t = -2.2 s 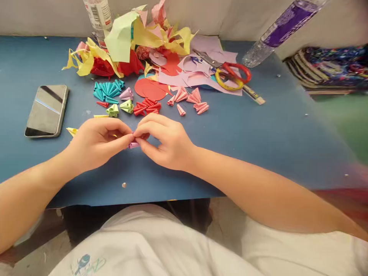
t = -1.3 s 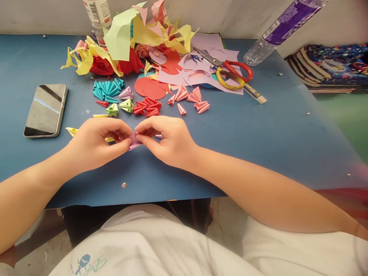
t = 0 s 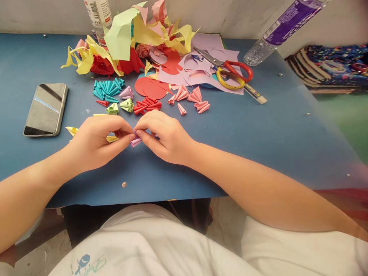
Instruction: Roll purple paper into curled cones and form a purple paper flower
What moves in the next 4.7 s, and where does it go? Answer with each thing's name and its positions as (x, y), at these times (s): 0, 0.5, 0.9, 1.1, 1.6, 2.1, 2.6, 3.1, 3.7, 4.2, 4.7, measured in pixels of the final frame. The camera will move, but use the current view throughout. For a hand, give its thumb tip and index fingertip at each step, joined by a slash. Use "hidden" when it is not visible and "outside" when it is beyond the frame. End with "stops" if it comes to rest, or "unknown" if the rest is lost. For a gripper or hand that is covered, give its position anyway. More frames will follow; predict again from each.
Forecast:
bunch of purple paper cones: (136, 140) (135, 141) (135, 141) (135, 142) (137, 156) (139, 158) (144, 160) (144, 158) (145, 154) stops
left hand: (133, 135)/(132, 141) (135, 135)/(132, 141) (143, 146)/(132, 144) (140, 142)/(127, 143) (138, 154)/(134, 154) (143, 152)/(137, 157) (153, 157)/(142, 159) (154, 155)/(143, 157) (151, 152)/(144, 153) (154, 153)/(145, 153) (150, 146)/(147, 149)
right hand: (138, 132)/(136, 136) (138, 135)/(135, 137) (140, 136)/(136, 140) (139, 137)/(136, 139) (140, 148)/(140, 154) (142, 152)/(144, 154) (149, 155)/(145, 158) (147, 153)/(146, 155) (147, 151)/(149, 149) (151, 150)/(151, 155) (150, 150)/(148, 153)

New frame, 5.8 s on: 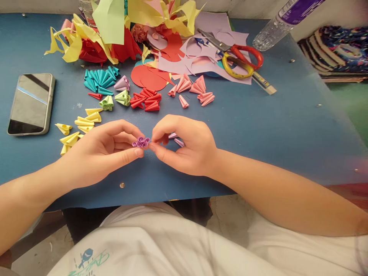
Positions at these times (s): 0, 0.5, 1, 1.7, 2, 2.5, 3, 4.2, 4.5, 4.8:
bunch of purple paper cones: (141, 143) (145, 156) (145, 153) (145, 152) (144, 150) (145, 154) (146, 156) (144, 150) stops
left hand: (147, 152)/(144, 144) (150, 171)/(145, 163) (148, 149)/(145, 154) (150, 158)/(143, 154) (150, 154)/(140, 153) (156, 165)/(143, 159) (157, 161)/(146, 162) (147, 156)/(146, 155) (149, 155)/(143, 154) (149, 153)/(141, 152)
right hand: (151, 145)/(154, 145) (143, 169)/(155, 159) (142, 165)/(152, 156) (142, 161)/(151, 155) (147, 154)/(148, 153) (146, 161)/(150, 161) (148, 163)/(152, 161) (146, 156)/(155, 155) (155, 148)/(152, 157) (156, 146)/(152, 156)

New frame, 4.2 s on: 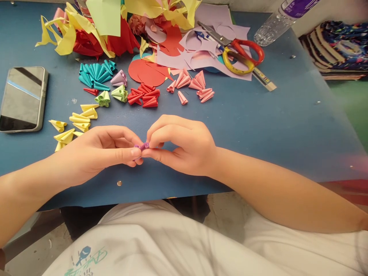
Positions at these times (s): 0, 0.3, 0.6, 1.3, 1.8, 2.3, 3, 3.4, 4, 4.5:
bunch of purple paper cones: (141, 147) (141, 150) (141, 149) (142, 147) (142, 146) (140, 152) (140, 155) stops
left hand: (144, 153)/(143, 153) (146, 153)/(140, 151) (146, 150)/(138, 149) (145, 147)/(137, 149) (146, 149)/(136, 153) (143, 157)/(137, 156) (137, 157)/(129, 161) (141, 149)/(136, 157) (137, 146)/(135, 154) (139, 149)/(138, 154)
right hand: (143, 153)/(153, 153) (152, 145)/(150, 155) (154, 143)/(149, 153) (148, 144)/(145, 150) (147, 145)/(151, 152) (144, 152)/(146, 157) (147, 147)/(145, 148) (149, 146)/(146, 153) (146, 145)/(143, 149) (147, 145)/(143, 150)

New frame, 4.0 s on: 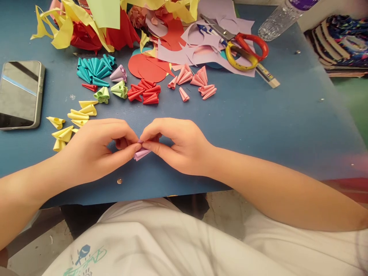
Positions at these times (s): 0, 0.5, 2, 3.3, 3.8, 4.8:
bunch of purple paper cones: (141, 153) (142, 153) (141, 151) (140, 153) (141, 152) (144, 145)
left hand: (137, 144)/(135, 151) (139, 146)/(138, 152) (135, 142)/(139, 149) (139, 146)/(141, 150) (143, 145)/(141, 147) (149, 143)/(142, 141)
right hand: (146, 143)/(144, 146) (148, 142)/(143, 148) (146, 142)/(141, 147) (148, 148)/(151, 151) (145, 145)/(148, 147) (149, 141)/(145, 142)

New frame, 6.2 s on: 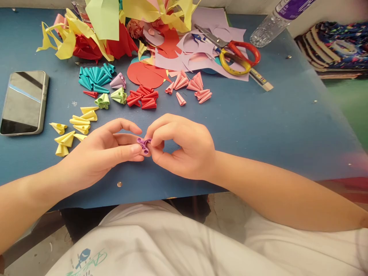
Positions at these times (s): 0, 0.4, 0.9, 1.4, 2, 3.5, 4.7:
bunch of purple paper cones: (144, 146) (139, 144) (139, 145) (143, 147) (144, 148) (140, 138) (132, 135)
left hand: (145, 147)/(141, 134) (144, 145)/(139, 142) (144, 149)/(138, 142) (144, 146)/(141, 143) (147, 154)/(143, 144) (149, 145)/(136, 136) (142, 141)/(135, 128)
right hand: (150, 145)/(154, 152) (151, 144)/(142, 150) (149, 146)/(145, 153) (150, 146)/(151, 153) (143, 149)/(145, 146) (146, 147)/(146, 145) (137, 189)/(145, 167)

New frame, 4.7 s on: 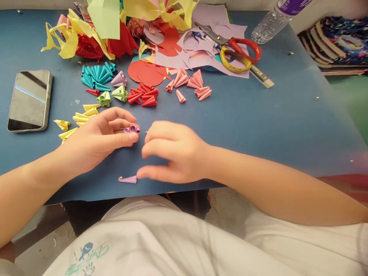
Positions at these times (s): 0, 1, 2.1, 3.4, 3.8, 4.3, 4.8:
bunch of purple paper cones: (132, 130) (139, 132) (142, 139) (139, 147) (139, 148) (139, 141) (139, 143)
single purple paper cone: (129, 179) (145, 144) hidden hidden hidden hidden hidden
left hand: (141, 134)/(135, 122) (146, 134)/(138, 133) (143, 136)/(140, 134) (144, 152)/(142, 146) (147, 154)/(144, 150) (143, 144)/(143, 136) (142, 144)/(140, 140)
right hand: (136, 180)/(145, 160) (139, 146)/(145, 144) (141, 147)/(145, 145) (147, 155)/(140, 153) (148, 152)/(146, 155) (153, 135)/(146, 146) (146, 141)/(150, 146)

